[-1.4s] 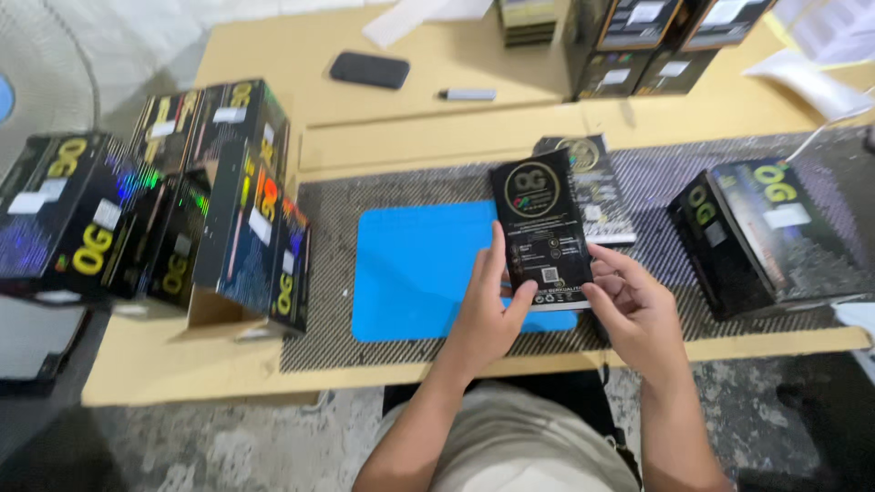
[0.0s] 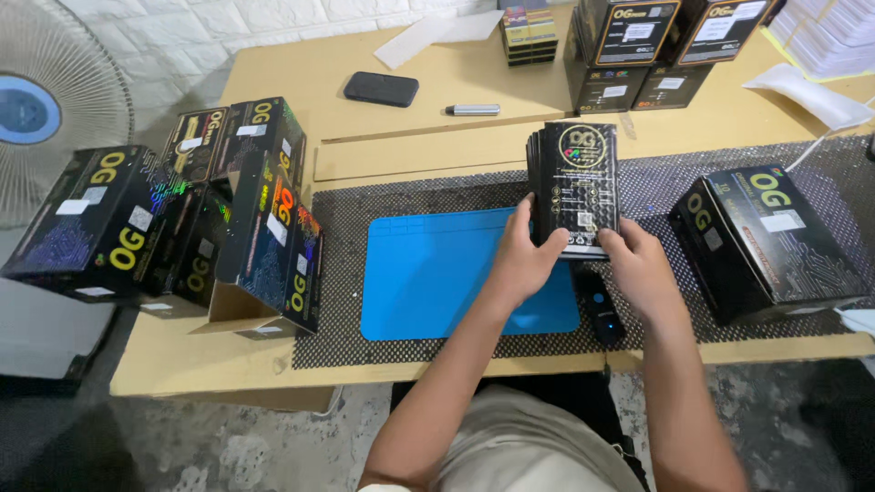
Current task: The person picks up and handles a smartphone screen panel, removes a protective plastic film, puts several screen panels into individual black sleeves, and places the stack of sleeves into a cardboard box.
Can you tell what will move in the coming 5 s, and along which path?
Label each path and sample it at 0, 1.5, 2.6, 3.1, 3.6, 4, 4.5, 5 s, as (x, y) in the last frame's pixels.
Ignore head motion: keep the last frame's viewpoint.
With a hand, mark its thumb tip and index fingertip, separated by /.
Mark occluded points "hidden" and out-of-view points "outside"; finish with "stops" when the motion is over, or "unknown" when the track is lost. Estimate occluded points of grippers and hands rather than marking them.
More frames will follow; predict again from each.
stack of black sleeves: (571, 191) (487, 266) (482, 269) (482, 270) (484, 269) (484, 270) (488, 276) (495, 263)
left hand: (567, 234)/(530, 198) (472, 324)/(433, 255) (475, 326)/(434, 254) (474, 331)/(435, 258) (475, 331)/(437, 259) (473, 333)/(435, 260) (470, 329)/(433, 263) (431, 340)/(428, 287)
right hand: (598, 238)/(594, 227) (494, 319)/(494, 278) (521, 347)/(532, 284) (532, 353)/(535, 293) (553, 324)/(552, 272) (529, 310)/(543, 243) (483, 323)/(487, 281) (480, 320)/(476, 292)

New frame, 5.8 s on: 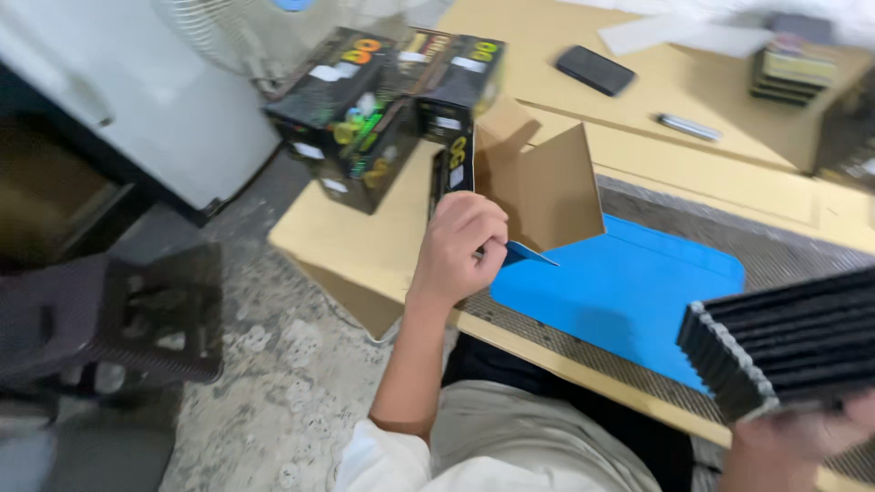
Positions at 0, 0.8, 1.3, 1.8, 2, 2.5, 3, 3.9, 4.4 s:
stack of black sleeves: (786, 342) outside outside (814, 235) (745, 235) (716, 278) (679, 268) (601, 266) (609, 260)
black OG cardboard box: (503, 191) (574, 226) (635, 257) (629, 261) (623, 264) (699, 284) (678, 284) (627, 285) (626, 279)
left hand: (488, 227)/(496, 247) (674, 263)/(602, 283) (701, 328)/(717, 305) (572, 239)/(564, 197) (597, 257)/(587, 201) (642, 279)/(643, 217) (607, 262)/(619, 226) (533, 268)/(551, 233) (561, 267)/(545, 203)
right hand: (864, 373)/(840, 322) outside outside (717, 306)/(753, 261) (713, 313)/(792, 218) (720, 355)/(779, 271) (670, 346)/(717, 245) (601, 295)/(622, 222) (633, 295)/(626, 266)

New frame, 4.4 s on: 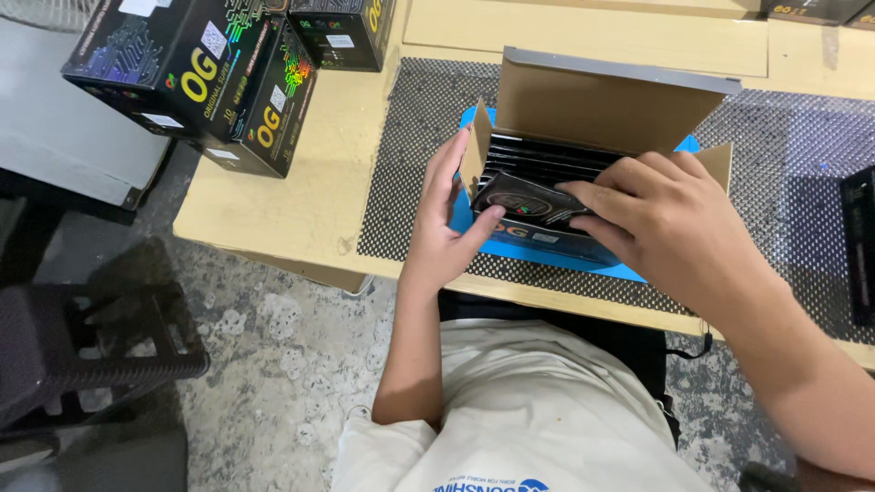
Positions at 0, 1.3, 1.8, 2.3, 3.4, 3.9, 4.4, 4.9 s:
stack of black sleeves: (547, 184) (581, 181) (580, 180) (578, 181) (574, 192) stops
left hand: (497, 204)/(464, 135) (509, 210)/(516, 217) (535, 239)/(536, 209) (522, 226)/(533, 217) (568, 257)/(557, 185) (558, 246)/(555, 190) stops
right hand: (578, 219)/(566, 188) (595, 224)/(584, 207) (579, 241)/(576, 219) (577, 242)/(572, 210) (576, 258)/(605, 188) (565, 253)/(621, 155) (567, 245)/(631, 166) (571, 245)/(617, 173)

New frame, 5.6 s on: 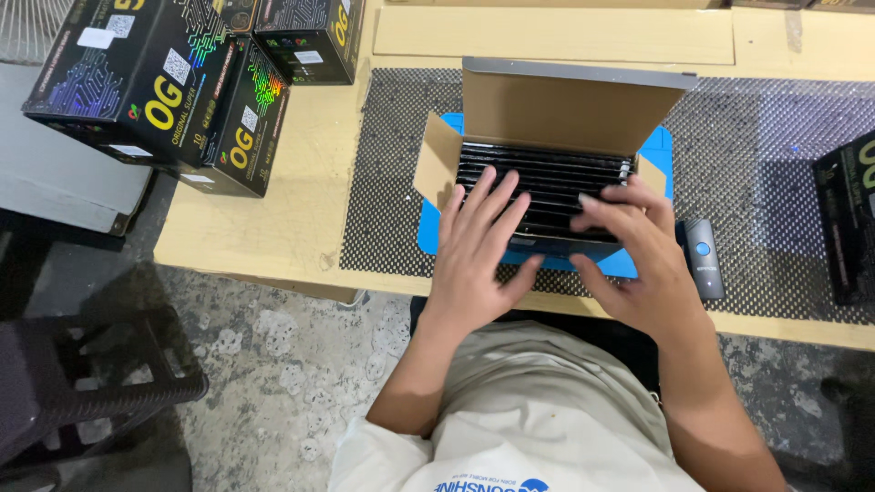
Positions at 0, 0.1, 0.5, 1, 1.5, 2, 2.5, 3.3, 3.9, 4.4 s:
black OG cardboard box: (547, 197) (547, 197) (547, 197) (547, 196) (548, 194) (543, 200) (545, 197) (536, 200) (734, 238) (786, 225)
left hand: (541, 253)/(528, 198) (505, 258)/(496, 224) (390, 179)/(398, 147) (478, 181)/(455, 124) (476, 183)/(446, 118) (499, 229)/(477, 168) (489, 223)/(487, 211) (507, 234)/(450, 188) (769, 198)/(743, 134) (798, 168)/(851, 104)
right hand: (574, 251)/(583, 204) (578, 253)/(581, 212) (750, 195)/(777, 161) (655, 162)/(670, 122) (607, 183)/(636, 135) (624, 233)/(616, 188) (612, 240)/(613, 218) (571, 266)/(603, 190) (748, 309)/(844, 296) (783, 272)/outside

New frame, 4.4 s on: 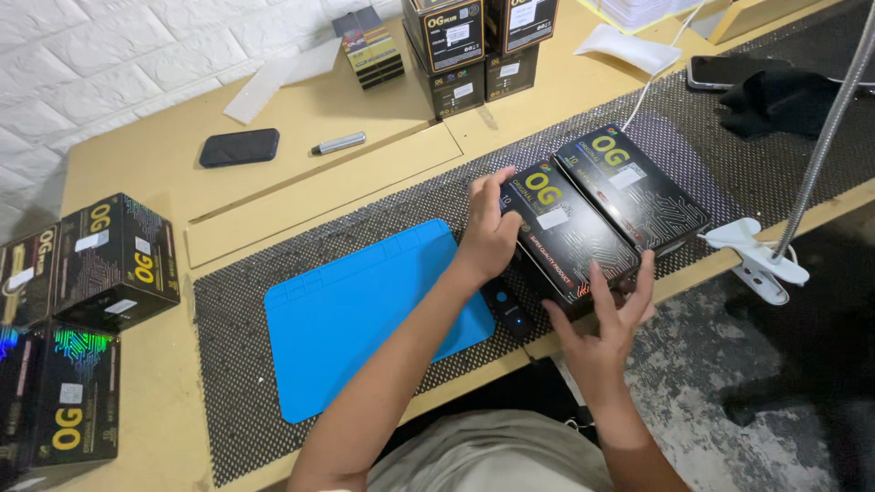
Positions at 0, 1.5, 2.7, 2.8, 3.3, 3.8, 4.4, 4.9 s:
black OG cardboard box: (567, 239) hidden hidden (577, 217) stops
black OG cardboard box: (19, 383) (19, 383) outside outside (297, 320) (319, 458) (336, 380) (231, 450)
left hand: (511, 221)/(514, 169) (188, 417)/(186, 411) (106, 454)/outside (175, 441)/outside (401, 410)/(335, 363) (359, 466)/(302, 344) (371, 401)/(277, 353) (313, 428)/(215, 388)
right hand: (545, 297)/(587, 260) (302, 405)/(284, 389) (289, 458)/(265, 444) (287, 437)/(267, 381) (413, 325)/(381, 274) (452, 381)/(392, 357) (444, 364)/(441, 276) (386, 403)/(369, 293)

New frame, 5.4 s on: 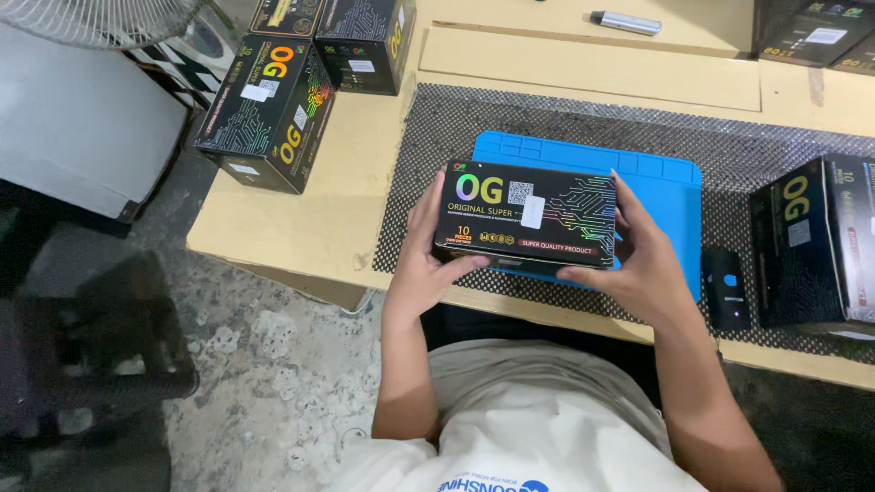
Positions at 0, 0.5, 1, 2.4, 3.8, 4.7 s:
black OG cardboard box: (526, 219) (481, 208) (572, 227) (585, 225) (601, 232) (583, 227)
left hand: (489, 264)/(438, 174) (442, 254)/(385, 177) (526, 267)/(480, 181) (566, 298)/(568, 261) (586, 237)/(587, 208) (561, 196)/(561, 177)
right hand: (560, 287)/(611, 183) (518, 274)/(564, 158) (611, 291)/(662, 180) (584, 263)/(557, 179) (611, 198)/(584, 160) (615, 282)/(609, 262)

